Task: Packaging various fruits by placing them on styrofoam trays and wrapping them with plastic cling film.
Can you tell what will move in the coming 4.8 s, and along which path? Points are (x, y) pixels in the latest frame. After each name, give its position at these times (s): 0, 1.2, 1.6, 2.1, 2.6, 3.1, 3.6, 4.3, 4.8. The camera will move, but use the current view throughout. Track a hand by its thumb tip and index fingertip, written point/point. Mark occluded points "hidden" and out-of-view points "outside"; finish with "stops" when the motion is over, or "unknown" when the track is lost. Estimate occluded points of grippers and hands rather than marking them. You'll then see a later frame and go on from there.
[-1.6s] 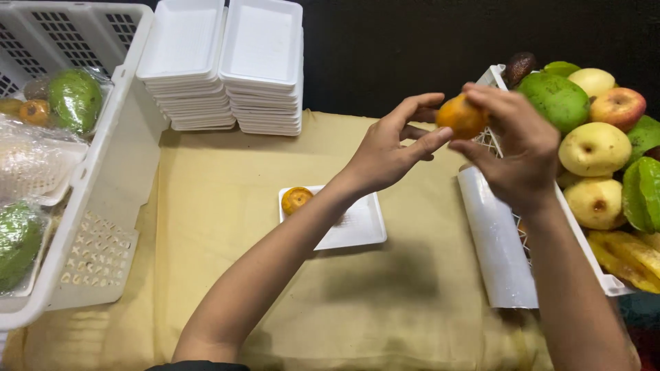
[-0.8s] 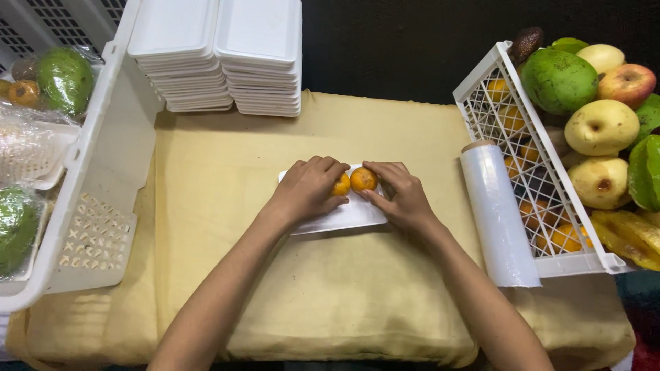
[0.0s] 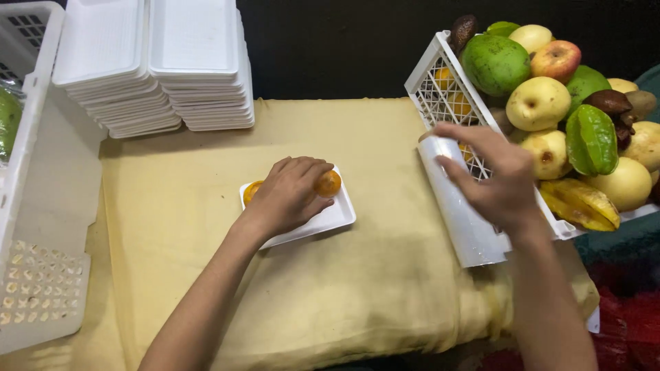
small brown snake fruit: (607, 102) (510, 96) (327, 191) (284, 228) (273, 224) (277, 220) (284, 221) (295, 222) (295, 222)
left hand: (327, 204)/(330, 170) (395, 174)/(402, 135) (326, 204)/(324, 173) (278, 242)/(278, 218) (279, 241)/(262, 222) (282, 230)/(271, 216) (330, 198)/(336, 188) (446, 163)/(450, 141) (481, 163)/(484, 141)
right hand: (436, 158)/(436, 129) (529, 93)/(538, 72) (351, 185)/(351, 167) (302, 226)/(297, 214) (297, 229)/(287, 222) (377, 197)/(367, 183) unknown

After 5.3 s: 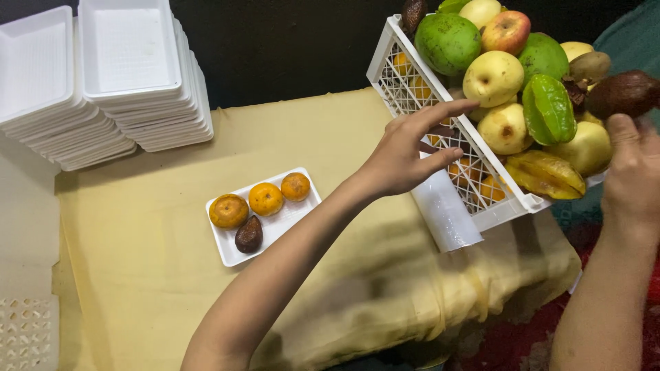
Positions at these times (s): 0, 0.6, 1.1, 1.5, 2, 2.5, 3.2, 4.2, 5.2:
large dark snake fruit: (623, 95) (352, 157) (284, 221) (282, 217) (287, 220) (284, 221) stops
roll of cling film: (436, 188) (436, 188) (436, 188) (436, 188) (436, 188) (436, 188) (425, 183) (370, 163) (290, 137)
left hand: (460, 151)/(475, 103) (351, 179)/(350, 136) (250, 241)/(248, 226) (255, 250)/(248, 230) (263, 249)/(253, 224) (261, 251)/(257, 231) (287, 239)/(288, 225) (321, 182)/(306, 156) (214, 133)/(221, 138)
right hand: (617, 118)/(613, 108) (364, 177)/(376, 133) (281, 241)/(278, 205) (276, 235)/(282, 202) (292, 237)/(285, 200) (283, 240)/(285, 204) (408, 181)/(431, 154) (357, 165)/(372, 117) (278, 155)/(271, 105)

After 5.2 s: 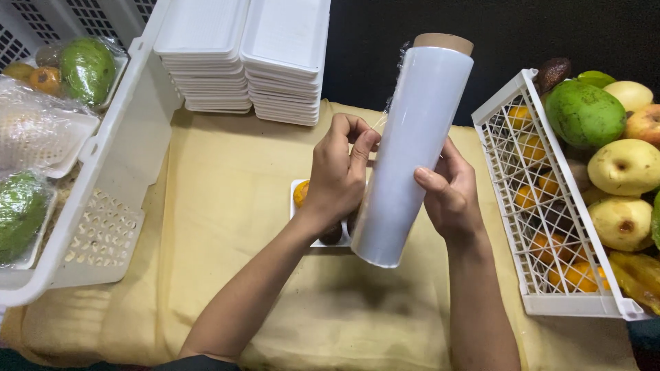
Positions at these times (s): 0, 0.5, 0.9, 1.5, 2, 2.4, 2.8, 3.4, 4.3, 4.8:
roll of cling film: (410, 153) (432, 144) (463, 135) (455, 136) (472, 142) (450, 157) (444, 167) (438, 171) (444, 196) (445, 205)
left hand: (370, 128)/(368, 135) (402, 156)/(391, 144) (411, 172)/(407, 167) (394, 154)/(399, 127) (379, 149)/(402, 115) (333, 157)/(353, 112) (300, 178)/(310, 137) (281, 195)/(284, 157) (256, 212)/(262, 176) (249, 217)/(255, 181)
right hand: (416, 168)/(420, 120) (426, 157)/(428, 148) (457, 148)/(462, 142) (453, 163)/(454, 108) (461, 169)/(471, 124) (444, 166)/(460, 110) (438, 171)/(442, 126) (438, 174)/(460, 110) (438, 184)/(460, 139) (436, 183)/(435, 160)

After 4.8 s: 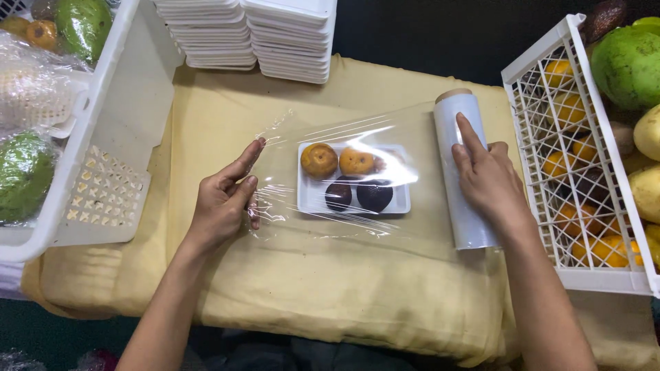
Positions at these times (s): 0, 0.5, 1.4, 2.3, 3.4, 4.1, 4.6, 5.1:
white styrofoam tray: (354, 179) (354, 179) (354, 179) (354, 179) (354, 179) (399, 143) (370, 138) (389, 148)
large blemished tangerine: (319, 160) (319, 160) (319, 160) (319, 160) (319, 160) (337, 121) (307, 123) (329, 136)
bright orange tangerine: (356, 161) (356, 161) (356, 161) (356, 161) (356, 161) (393, 118) (358, 113) (380, 127)
small brownish tangerine: (389, 165) (389, 165) (389, 165) (389, 165) (389, 165) (452, 118) (414, 108) (434, 123)
small brown snake fruit: (338, 195) (338, 195) (338, 195) (338, 195) (338, 195) (367, 170) (342, 167) (361, 178)
large dark snake fruit: (374, 194) (374, 194) (374, 194) (374, 194) (374, 194) (426, 164) (397, 154) (415, 169)
roll of cling film: (466, 170) (457, 171) (446, 171) (446, 171) (446, 171) (429, 171) (347, 171) (332, 173)
left hand: (253, 180)/(259, 141) (239, 186)/(248, 153) (336, 189)/(298, 149) (329, 189)/(297, 137) (330, 146)/(311, 122) (347, 124)/(333, 99) (312, 125)/(305, 106) (334, 140)/(328, 116)
right hand: (458, 145)/(458, 119) (443, 153)/(446, 121) (412, 173)/(415, 145) (429, 179)/(426, 141) (440, 170)/(437, 126) (445, 161)/(453, 138) (440, 143)/(420, 126) (521, 118)/(451, 87)

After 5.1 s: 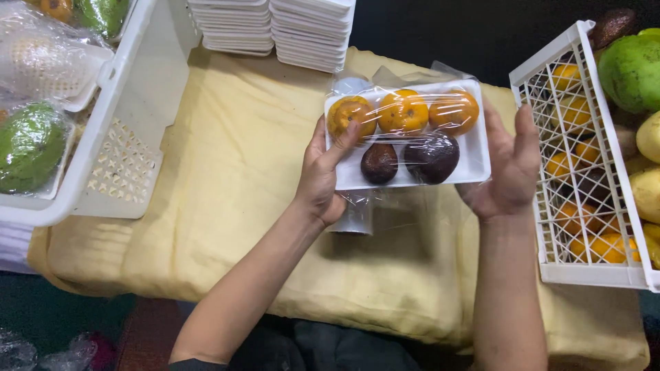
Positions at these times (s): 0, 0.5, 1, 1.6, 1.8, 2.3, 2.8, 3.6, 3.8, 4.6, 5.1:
white styrofoam tray: (407, 135) (405, 139) (417, 144) (432, 160) (431, 157) (439, 151) (436, 154) (437, 149) (439, 144) (437, 162) (438, 161)
large blemished tangerine: (352, 120) (365, 114) (382, 119) (404, 136) (406, 130) (416, 127) (411, 126) (416, 122) (417, 115) (415, 137) (416, 138)
bright orange tangerine: (403, 112) (413, 114) (429, 122) (444, 141) (445, 138) (454, 133) (449, 136) (456, 131) (455, 129) (449, 146) (454, 145)
small brownish tangerine: (454, 111) (454, 118) (467, 129) (477, 149) (476, 148) (480, 144) (477, 148) (486, 143) (483, 142) (472, 155) (483, 153)
small brown snake fruit: (379, 163) (390, 161) (404, 167) (419, 179) (419, 176) (428, 168) (427, 172) (432, 171) (435, 166) (437, 179) (437, 181)
large dark snake fruit: (431, 157) (437, 158) (450, 166) (460, 182) (457, 180) (465, 177) (463, 179) (464, 177) (465, 174) (465, 186) (469, 187)
roll of cling film: (350, 157) (350, 157) (338, 157) (334, 153) (335, 152) (329, 154) (331, 154) (338, 153) (339, 153) (323, 154) (322, 155)
left hand: (356, 124)/(348, 102) (325, 121)/(378, 111) (328, 167)/(345, 117) (348, 185)/(358, 167) (354, 189)/(355, 165) (366, 209)/(343, 168) (359, 198)/(347, 178) (374, 178)/(368, 162) (380, 174)/(381, 152) (331, 170)/(337, 156) (354, 134)/(341, 106)
right hand: (537, 109)/(468, 79) (452, 125)/(471, 86) (466, 134)/(474, 100) (476, 153)/(484, 127) (473, 152)/(479, 125) (482, 146)/(480, 121) (477, 145)/(473, 121) (489, 145)/(490, 118) (485, 145)/(482, 118) (474, 153)/(469, 133) (486, 154)/(487, 130)

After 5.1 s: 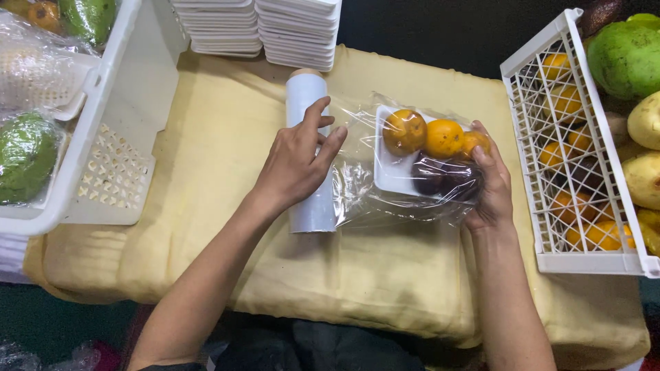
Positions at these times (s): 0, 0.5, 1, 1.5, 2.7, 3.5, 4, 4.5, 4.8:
white styrofoam tray: (428, 155) (417, 158) (392, 156) (391, 149) (390, 173) (406, 168) (363, 162) (331, 164) (331, 164)
large blemished tangerine: (404, 132) (386, 135) (367, 133) (368, 120) (356, 153) (375, 148) hidden hidden hidden
bright orange tangerine: (443, 138) (431, 139) (409, 140) (408, 131) (394, 154) (411, 150) (368, 140) hidden hidden
small brownish tangerine: (473, 145) (467, 147) (443, 146) (441, 142) (429, 156) (446, 153) (397, 143) hidden hidden
small brown snake fruit: (428, 175) (416, 180) (390, 179) (388, 164) (380, 183) (394, 181) hidden hidden hidden
large dark snake fruit: (461, 180) (452, 184) (424, 183) (421, 175) (413, 187) (426, 184) (374, 176) hidden hidden
roll of cling film: (310, 151) (312, 151) (304, 151) (305, 151) (299, 153) (276, 119) (343, 99) (367, 97) (371, 93)
left hand: (342, 130)/(328, 102) (348, 146)/(343, 135) (332, 150)/(337, 148) (347, 183)/(342, 150) (329, 178)/(285, 108) (283, 128)/(264, 65) (353, 83)/(337, 8) (382, 95)/(348, 40) (360, 80)/(344, 49)
right hand: (476, 146)/(478, 122) (468, 149)/(475, 120) (440, 147)/(449, 121) (439, 142)/(450, 120) (426, 156)/(436, 135) (438, 154)/(452, 134) (388, 143)/(402, 124) (388, 138)/(399, 110) (379, 104)/(360, 108)

